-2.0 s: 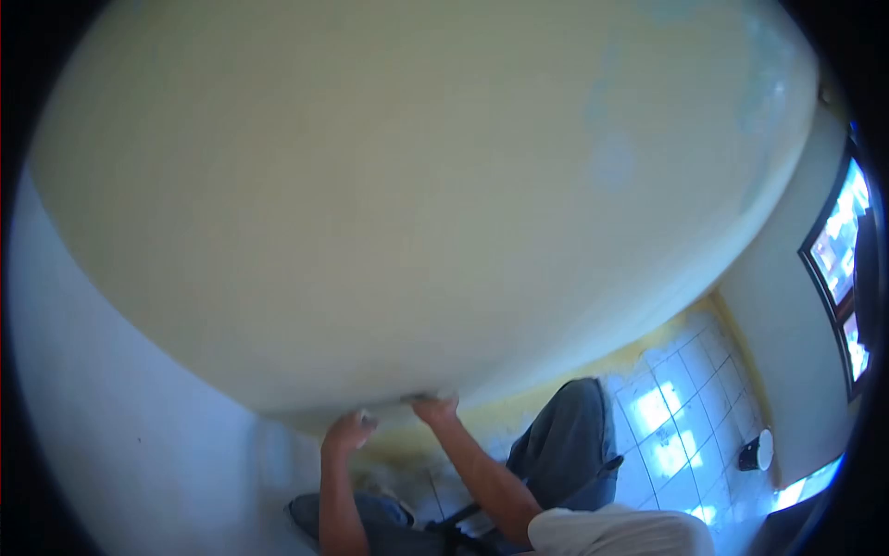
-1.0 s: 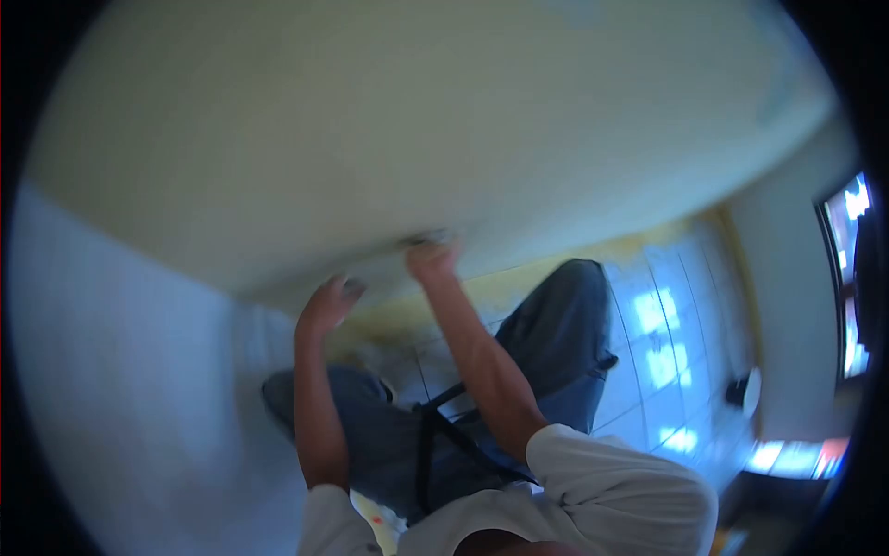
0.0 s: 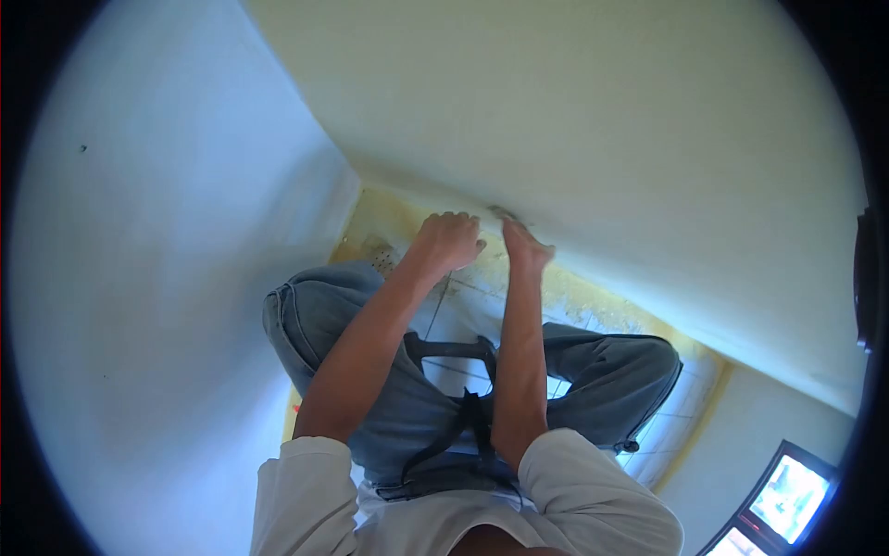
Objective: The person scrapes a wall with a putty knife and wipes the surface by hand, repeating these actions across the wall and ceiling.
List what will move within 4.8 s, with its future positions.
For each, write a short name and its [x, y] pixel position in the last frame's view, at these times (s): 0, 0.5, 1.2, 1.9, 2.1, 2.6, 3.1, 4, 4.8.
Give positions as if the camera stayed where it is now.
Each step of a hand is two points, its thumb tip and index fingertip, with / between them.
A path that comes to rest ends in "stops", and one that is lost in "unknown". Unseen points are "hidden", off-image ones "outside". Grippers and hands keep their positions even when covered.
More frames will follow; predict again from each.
grey dusty sandpaper sheet: [508, 217] [607, 255] [626, 257] [615, 253] [505, 198] [605, 237] [561, 214] [621, 247] [647, 253]
left hand: [476, 245]/[462, 231] [494, 254]/[480, 239] [464, 229]/[452, 222] [488, 252]/[480, 248] [439, 228]/[430, 218] [431, 232]/[435, 230] [426, 226]/[425, 221] [420, 202]/[424, 197] [411, 210]/[417, 203]
right hand: [559, 230]/[534, 198] [638, 265]/[625, 234] [651, 264]/[640, 235] [649, 265]/[638, 235] [542, 206]/[518, 180] [645, 261]/[624, 224] [623, 250]/[594, 208] [656, 284]/[633, 243] [684, 287]/[659, 244]

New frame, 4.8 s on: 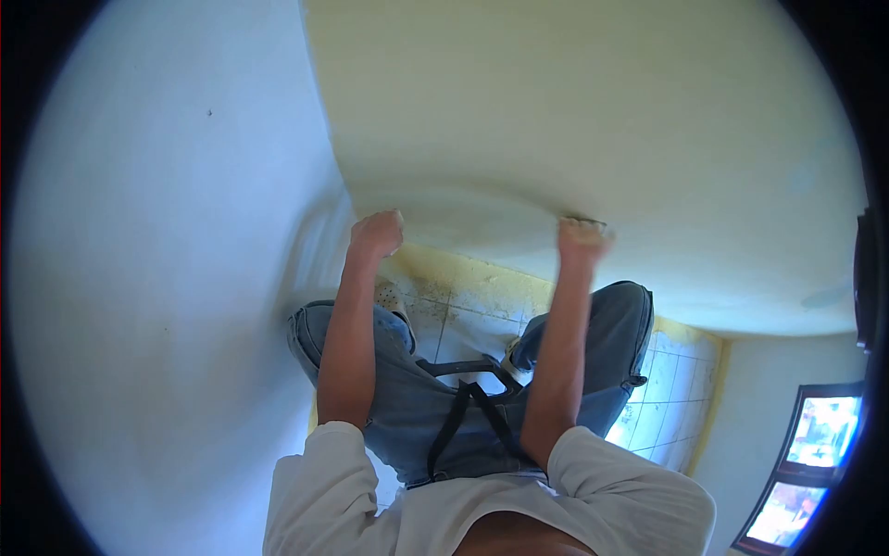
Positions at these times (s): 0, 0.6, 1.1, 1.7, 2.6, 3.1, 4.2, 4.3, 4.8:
grey dusty sandpaper sheet: [585, 221] [658, 207] [642, 190] [623, 173] [506, 170] [486, 144] [409, 130] [400, 122] [385, 114]
left hand: [392, 232]/[396, 228] [408, 232]/[412, 230] [423, 230]/[418, 228] [431, 238]/[424, 236] [436, 246]/[428, 245] [456, 238]/[454, 236] [426, 220]/[422, 219] [432, 226]/[429, 223] [400, 225]/[394, 216]
right hand: [622, 234]/[594, 213] [672, 229]/[650, 192] [591, 185]/[639, 184] [582, 203]/[588, 172] [524, 181]/[487, 172] [519, 179]/[473, 150] [443, 149]/[391, 137] [425, 166]/[381, 132] [429, 163]/[395, 140]

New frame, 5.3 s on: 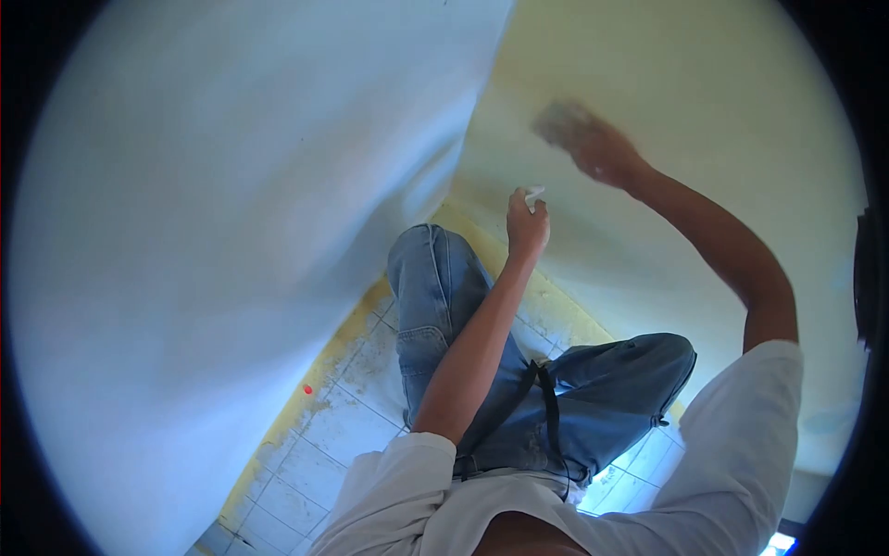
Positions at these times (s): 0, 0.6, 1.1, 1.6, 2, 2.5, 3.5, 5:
grey dusty sandpaper sheet: [560, 124] [545, 116] [532, 102] [544, 109] [683, 54] [742, 30] hidden hidden
left hand: [537, 197]/[534, 184] [529, 202]/[527, 182] [522, 203]/[516, 179] [520, 191]/[513, 165] [553, 194]/[555, 175] [544, 165]/[545, 154] [563, 196]/[570, 184] [588, 214]/[593, 196]
right hand: [575, 153]/[543, 128] [559, 155]/[540, 133] [548, 166]/[541, 139] [559, 159]/[542, 129] [686, 106]/[667, 55] [712, 70]/[710, 25] unknown

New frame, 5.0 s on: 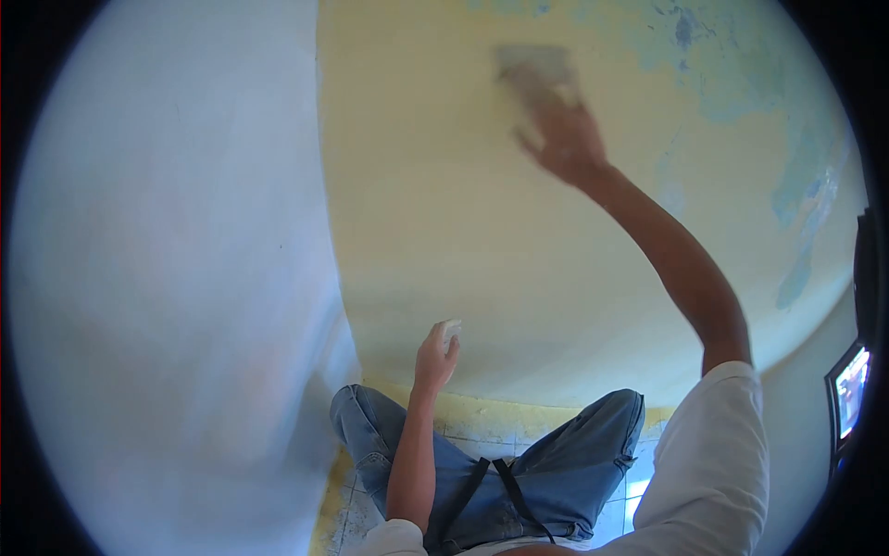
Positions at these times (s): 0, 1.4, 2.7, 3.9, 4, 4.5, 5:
grey dusty sandpaper sheet: [535, 71] [406, 85] [376, 153] [487, 281] [506, 291] [507, 300] [502, 304]
left hand: [456, 338]/[455, 322] [440, 340]/[438, 329] [396, 321]/[396, 315] [445, 339]/[445, 331] [461, 344]/[461, 335] [487, 311]/[479, 303] [496, 307]/[482, 306]
right hand: [518, 124]/[518, 78] [453, 128]/[398, 97] [406, 198]/[378, 165] [500, 330]/[485, 296] [512, 339]/[503, 307] [510, 347]/[505, 328] [513, 349]/[508, 333]

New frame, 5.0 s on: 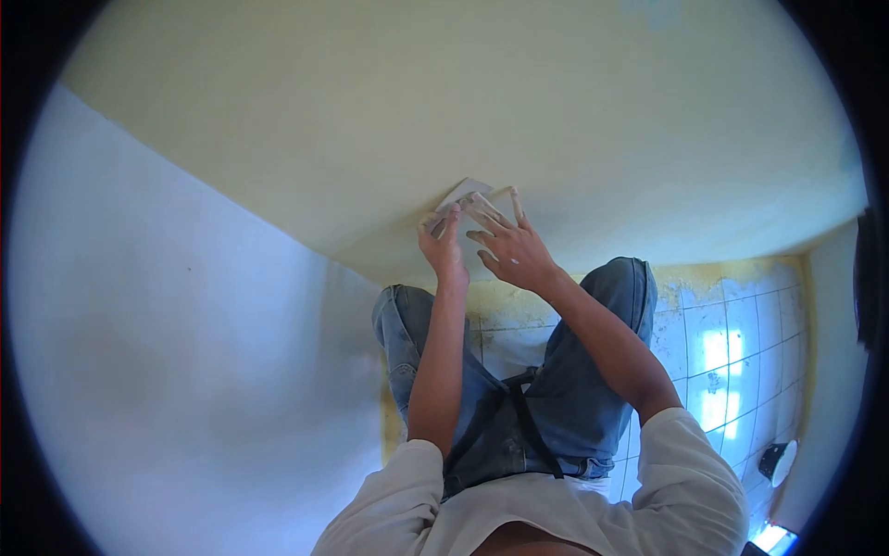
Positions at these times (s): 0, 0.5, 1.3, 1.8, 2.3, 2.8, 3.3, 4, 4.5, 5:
grey dusty sandpaper sheet: [460, 202] [448, 242] [418, 288] [423, 289] [427, 291] [441, 293] [447, 297] [432, 294] [373, 253] [374, 254]
left hand: [454, 207]/[441, 209] [438, 252]/[407, 248] [413, 292]/[404, 286] [416, 293]/[408, 288] [418, 295]/[410, 290] [436, 292]/[426, 286] [440, 298]/[429, 292] [424, 296]/[415, 292] [369, 250]/[375, 252] [360, 267]/[362, 256]
right hand: [485, 253]/[474, 235] [513, 269]/[496, 255] [497, 275]/[507, 275] [491, 281]/[497, 277] [490, 224]/[441, 260] [493, 248]/[480, 263] [531, 231]/[473, 232] [463, 275]/[441, 255] [494, 251]/[478, 252] [469, 269]/[461, 271]

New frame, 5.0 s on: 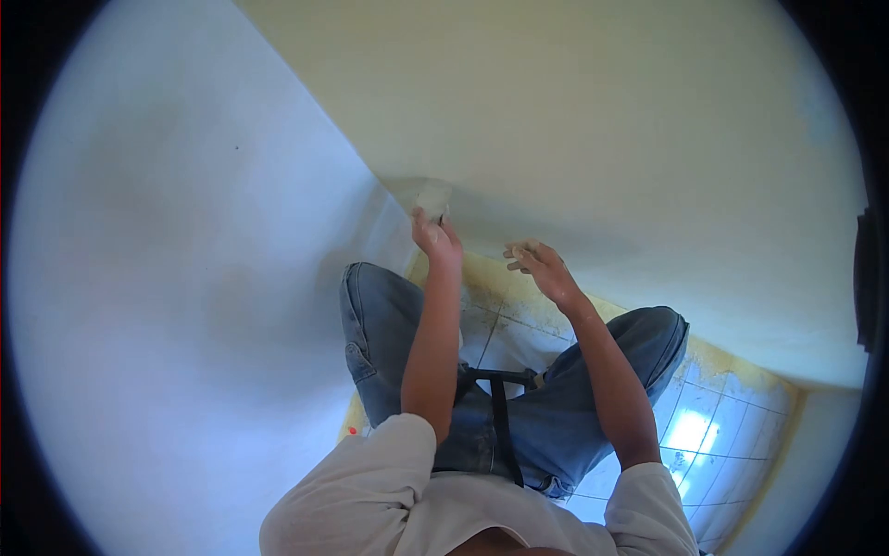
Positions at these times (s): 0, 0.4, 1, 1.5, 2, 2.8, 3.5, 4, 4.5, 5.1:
grey dusty sandpaper sheet: [433, 200] [527, 225] [532, 231] [443, 224] [420, 177] [401, 156] [382, 145] [414, 157] [393, 159] [370, 163]
left hand: [416, 207]/[421, 198] [517, 254]/[534, 231] [540, 248]/[526, 220] [443, 223]/[446, 219] [416, 159]/[413, 167] [423, 157]/[392, 156] [388, 142]/[369, 151] [420, 162]/[402, 166] [388, 168]/[410, 161] [333, 225]/[349, 216]
right hand: [518, 247]/[509, 247] [553, 220]/[526, 218] [544, 233]/[524, 237] [539, 251]/[527, 253] [516, 261]/[511, 260] [500, 262]/[496, 257] [448, 226]/[441, 216] [439, 231]/[435, 228] [425, 189]/[391, 171] [401, 195]/[373, 179]

